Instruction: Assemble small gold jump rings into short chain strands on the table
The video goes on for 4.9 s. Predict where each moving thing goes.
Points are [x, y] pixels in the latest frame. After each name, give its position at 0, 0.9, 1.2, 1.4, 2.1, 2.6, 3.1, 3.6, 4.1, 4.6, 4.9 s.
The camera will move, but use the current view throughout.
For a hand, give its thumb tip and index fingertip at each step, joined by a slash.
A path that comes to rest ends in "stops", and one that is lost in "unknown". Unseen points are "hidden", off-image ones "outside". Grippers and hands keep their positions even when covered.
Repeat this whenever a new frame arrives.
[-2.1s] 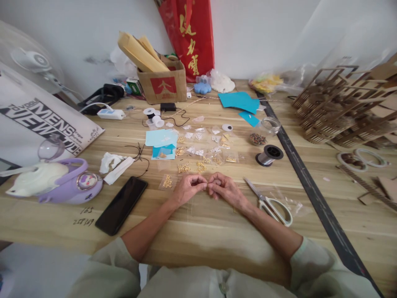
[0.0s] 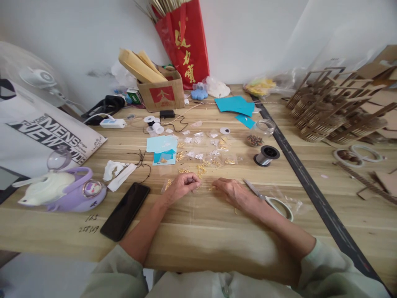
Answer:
left hand: [202, 185]/[198, 187] [206, 187]/[202, 188] [207, 186]/[203, 188] [211, 189]/[206, 190] [208, 187]/[206, 185] [209, 194]/[209, 194] [209, 192]/[206, 196] [211, 193]/[209, 192] [212, 193]/[210, 199] stops
right hand: [225, 192]/[217, 195] [213, 191]/[212, 191] [209, 193]/[208, 192] [208, 192]/[207, 193] [211, 186]/[212, 191] [212, 186]/[214, 190] [211, 186]/[213, 190] [211, 187]/[212, 192] [211, 187]/[213, 193] [211, 186]/[209, 188] [211, 186]/[210, 187]

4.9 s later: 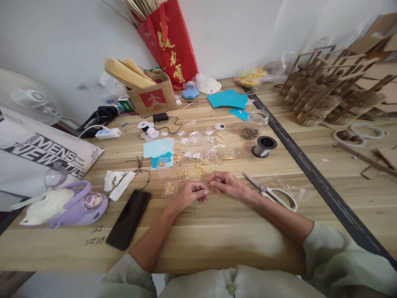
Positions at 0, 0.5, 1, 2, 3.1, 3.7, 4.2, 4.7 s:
thin gold chain strand: [212, 190] [211, 189] [205, 193] stops
right hand: [210, 184]/[209, 186] [214, 185]/[209, 184] [210, 197]/[205, 196] [207, 197]/[209, 198] [209, 192]/[210, 193] [205, 204]/[204, 192] [205, 196]/[207, 194] [207, 194]/[206, 194]

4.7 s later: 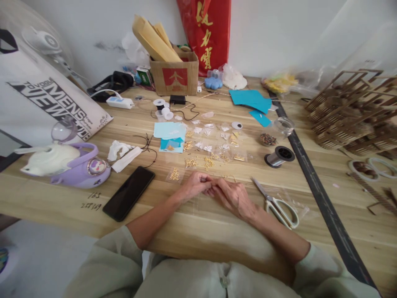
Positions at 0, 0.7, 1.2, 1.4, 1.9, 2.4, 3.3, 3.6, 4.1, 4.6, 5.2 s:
thin gold chain strand: [213, 185] [215, 183] [210, 182] [210, 182] [211, 183] [216, 183] [217, 182] [217, 181] [216, 181] [216, 181] [223, 179]
right hand: [216, 188]/[213, 188] [218, 184]/[216, 184] [210, 194]/[212, 190] [209, 193]/[213, 190] [216, 187]/[214, 190] [219, 181]/[218, 185] [220, 182]/[217, 182] [219, 182]/[216, 182] [220, 181]/[215, 180] [218, 183]/[216, 183] [227, 172]/[227, 177]

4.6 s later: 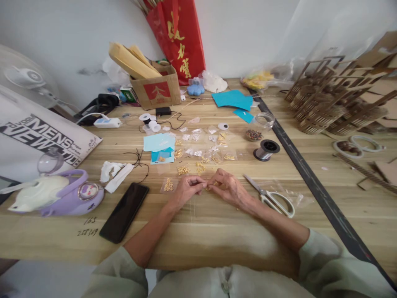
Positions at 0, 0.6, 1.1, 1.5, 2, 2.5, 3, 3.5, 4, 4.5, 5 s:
thin gold chain strand: [208, 185] [214, 183] [229, 179] [230, 186] [217, 184] [229, 185] [228, 180] [207, 182] stops
right hand: [210, 187]/[208, 187] [216, 175]/[218, 180] [230, 164]/[232, 168] [226, 168]/[226, 171] [223, 183]/[221, 184] [227, 174]/[224, 176] [229, 185]/[225, 172] [208, 184]/[202, 182] [207, 185]/[204, 185] stops

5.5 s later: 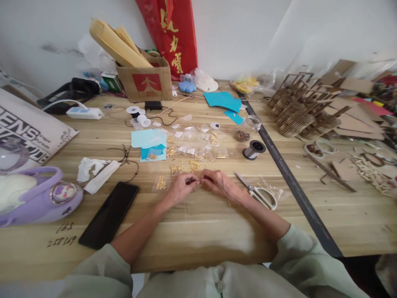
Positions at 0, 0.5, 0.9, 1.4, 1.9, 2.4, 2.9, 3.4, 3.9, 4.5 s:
left hand: [201, 182]/[200, 185] [201, 177]/[198, 183] [203, 178]/[200, 177] [207, 178]/[201, 176] [205, 177]/[201, 179] [204, 177]/[200, 179] [200, 178]/[199, 180] [200, 180]/[200, 181] stops

